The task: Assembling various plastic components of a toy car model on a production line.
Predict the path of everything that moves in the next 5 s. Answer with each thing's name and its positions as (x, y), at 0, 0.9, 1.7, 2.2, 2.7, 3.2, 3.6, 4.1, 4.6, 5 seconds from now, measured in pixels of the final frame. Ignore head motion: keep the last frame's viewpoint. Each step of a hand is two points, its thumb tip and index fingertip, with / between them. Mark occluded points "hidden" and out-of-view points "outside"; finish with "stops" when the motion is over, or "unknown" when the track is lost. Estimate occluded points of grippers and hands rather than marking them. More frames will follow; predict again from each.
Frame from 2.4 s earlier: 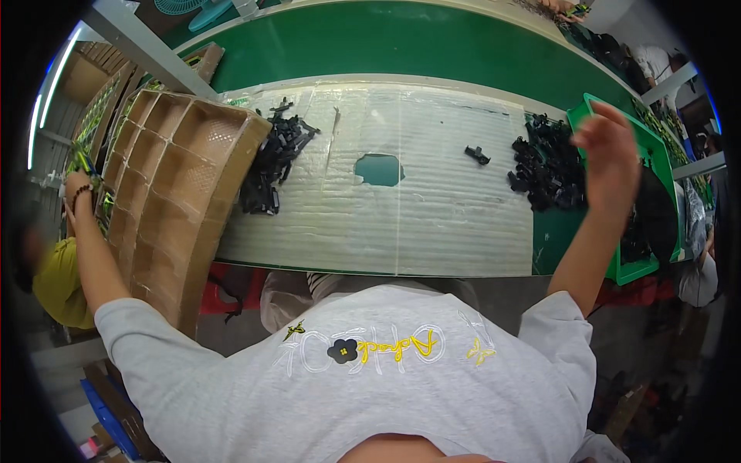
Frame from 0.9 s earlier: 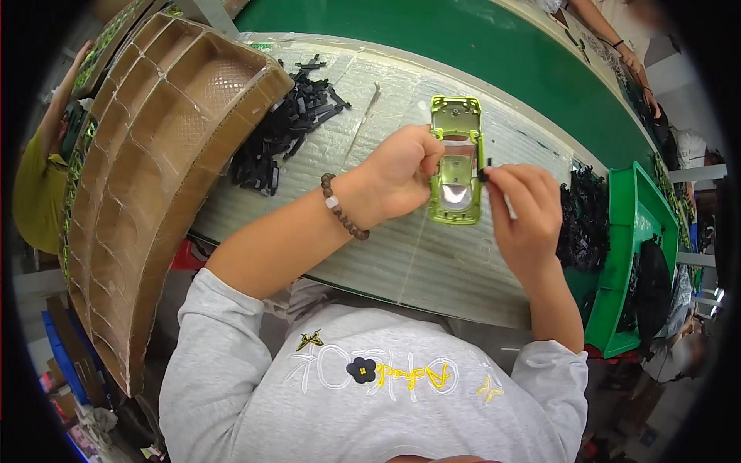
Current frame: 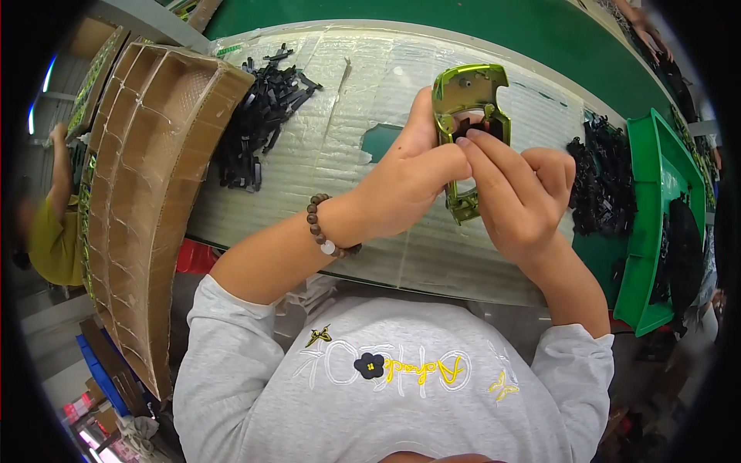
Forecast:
metallic green toy car shell: (470, 139) (466, 142) (453, 137) (452, 143) (444, 127) (168, 83) (269, 47) (407, 91) (512, 12) (523, 4)
black plastic dashboard piece: (477, 128) (460, 123) (461, 121) (457, 118) (457, 112) (384, 58) (314, 22) (422, 75) hidden hidden
small thin black plastic strip: hidden hidden hidden hidden hidden hidden (371, 122) (466, 139) (454, 187) (462, 164)
left hand: (465, 165)/(476, 93) (458, 134)/(465, 107) (445, 118)/(449, 107) (444, 119)/(444, 122) (433, 93)/(429, 98) (181, 21)/(182, 16) (289, 16)/(293, 16) (407, 57)/(410, 63) outside outside
right hand: (476, 171)/(471, 144) (469, 149)/(486, 145) (466, 152)/(471, 154) (463, 142)/(465, 139) (480, 103)/(484, 65) (328, 94)/(314, 86) (399, 118)/(394, 111) (486, 145)/(481, 137) (456, 190)/(453, 182) (481, 160)/(476, 138)

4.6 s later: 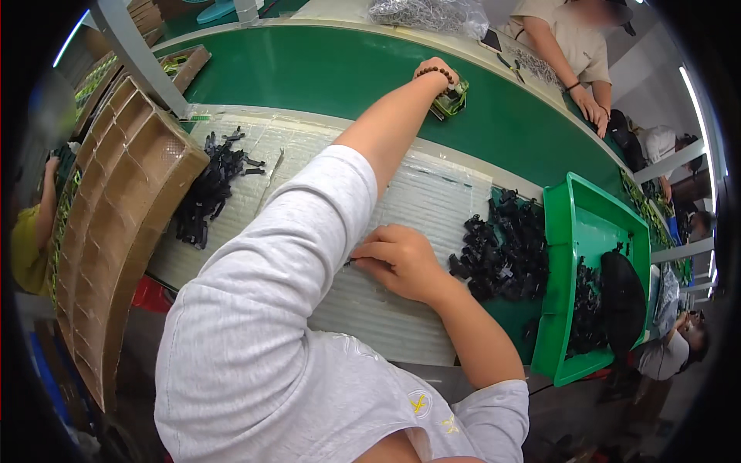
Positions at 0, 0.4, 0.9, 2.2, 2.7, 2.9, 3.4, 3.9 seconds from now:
small thin black plastic strip: (351, 259) (361, 242) (291, 238) stops
metallic green toy car shell: hidden hidden hidden (429, 270) (374, 237) (369, 229) (399, 250) (450, 312)
left hand: (450, 77)/(442, 77) (412, 44)/(399, 44) (80, 130)/(74, 137) (408, 286)/(409, 226) (355, 172)/(385, 194) (338, 167)/(369, 185) (371, 199)/(402, 214) (465, 274)/(483, 266)
right hand: (363, 262)/(360, 255) (389, 238)/(385, 219) (341, 260)/(324, 225) (435, 297)/(471, 287) (370, 298)/(373, 294) (376, 291)/(376, 290) (392, 298)/(385, 301) (397, 342)/(412, 344)

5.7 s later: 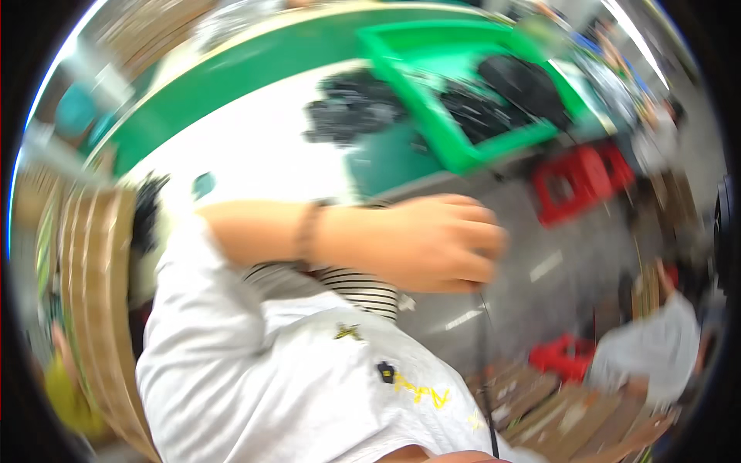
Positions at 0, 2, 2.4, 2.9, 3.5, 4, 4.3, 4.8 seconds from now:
metallic green toy car shell: hidden (189, 127) (214, 131) (189, 156) (195, 158) (181, 155) (188, 158) (194, 156)
black plastic dashboard piece: hidden hidden hidden (316, 137) (246, 152) (194, 147) (191, 146) (199, 150)
left hand: (467, 288)/(474, 278) (190, 141)/(197, 135) (201, 118)/(223, 117) (181, 142)/(204, 141) (188, 147)/(213, 136) (178, 155)/(187, 131) (181, 158)/(196, 136) (198, 152)/(203, 138)
right hand: (660, 408)/(662, 408) (225, 106)/(221, 121) (244, 113)/(242, 128) (320, 135)/(318, 125) (256, 160)/(236, 153) (204, 161)/(191, 158) (206, 159)/(195, 149) (203, 164)/(184, 136)

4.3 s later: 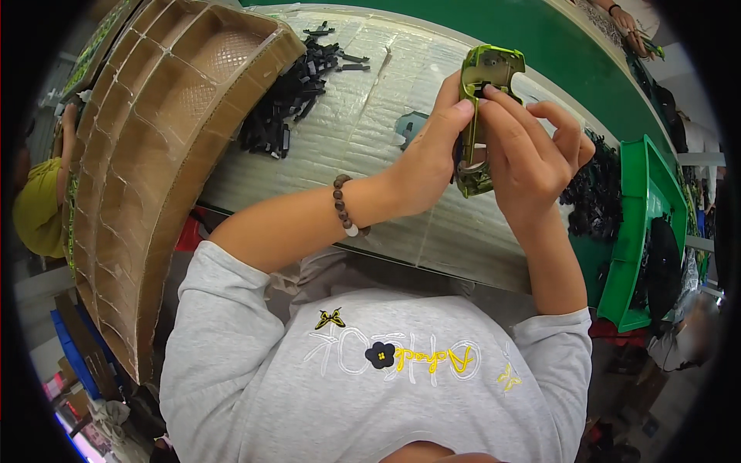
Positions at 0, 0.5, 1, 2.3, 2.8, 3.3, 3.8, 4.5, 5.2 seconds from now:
metallic green toy car shell: (484, 116) (493, 123) (518, 27) (597, 64) stops
black plastic dashboard piece: (483, 90) (495, 115) (520, 20) hidden hidden hidden hidden hidden hidden
metallic green toy car shell: hidden hidden hidden hidden (517, 129) (501, 105) (499, 108) (497, 123) (497, 117)
black plastic dashboard piece: hidden hidden hidden (565, 192) (543, 176) (563, 159) (508, 93) (501, 80) (497, 88)
left hand: (464, 95)/(489, 78) (484, 109)/(496, 92) (522, 2)/(513, 16) unknown
right hand: (487, 130)/(492, 106) (473, 126)/(535, 107) (515, 30)/(512, 6) (577, 202)/(579, 186) (557, 184)/(556, 169) (561, 174)/(565, 152) (507, 115)/(502, 97) (515, 121)/(518, 96) (508, 129)/(509, 102)

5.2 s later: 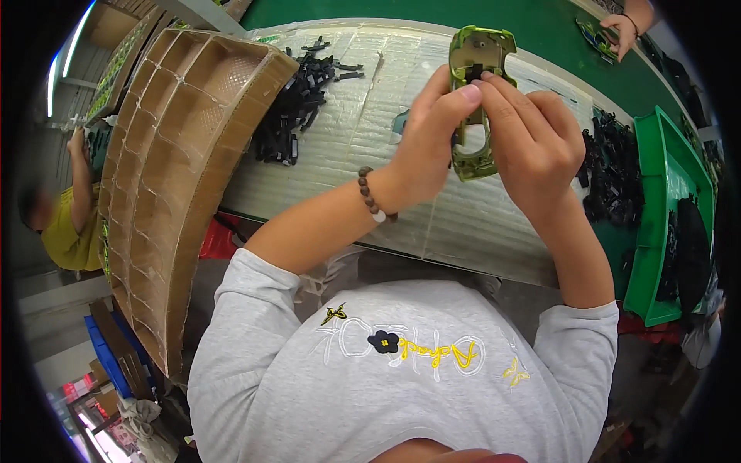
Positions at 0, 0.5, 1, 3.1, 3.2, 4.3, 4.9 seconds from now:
metallic green toy car shell: (478, 102) (480, 112) (480, 119) (475, 136) (475, 136) (470, 117) (460, 108)
black plastic dashboard piece: (476, 74) (483, 98) (484, 104) (484, 121) (483, 121) (478, 109) (473, 99)
left hand: (467, 83)/(486, 77) (473, 91)/(473, 64) (475, 93)/(477, 75) (474, 114)/(473, 102) (474, 115)/(473, 102) (468, 104)/(463, 83) (461, 96)/(449, 76)
right hand: (494, 113)/(487, 85) (491, 94)/(496, 45) (491, 91)/(483, 69) (487, 109)/(476, 91) (487, 110)/(476, 91) (475, 116)/(491, 73) (483, 113)/(479, 99)

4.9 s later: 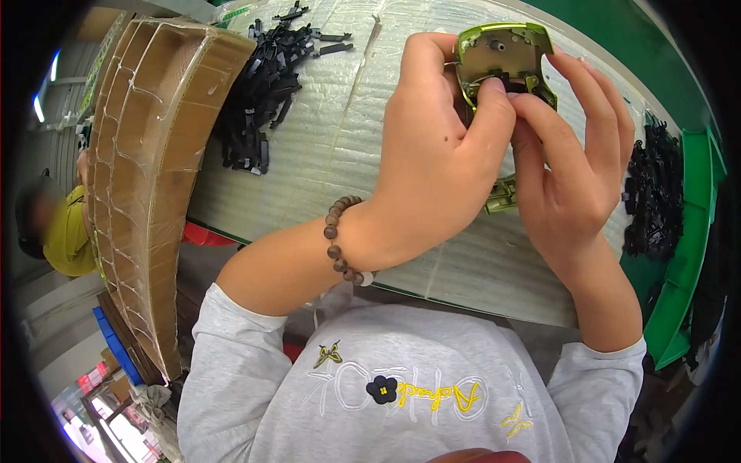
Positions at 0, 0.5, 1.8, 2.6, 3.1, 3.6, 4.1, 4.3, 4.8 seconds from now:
metallic green toy car shell: (502, 113) (510, 127) outside (641, 16) stops
black plastic dashboard piece: (514, 90) (521, 107) outside hidden hidden hidden hidden hidden hidden
metallic green toy car shell: hidden hidden hidden hidden hidden (543, 202) (583, 79) (550, 76) (523, 76)
black plastic dashboard piece: hidden hidden hidden hidden hidden (622, 177) (698, 180) (628, 56) (521, 62)
left hand: (498, 86)/(480, 53) (501, 83)/(481, 65) outside (114, 195)/(113, 196) unknown
right hand: (526, 113)/(524, 93) (534, 96)/(540, 50) outside unknown

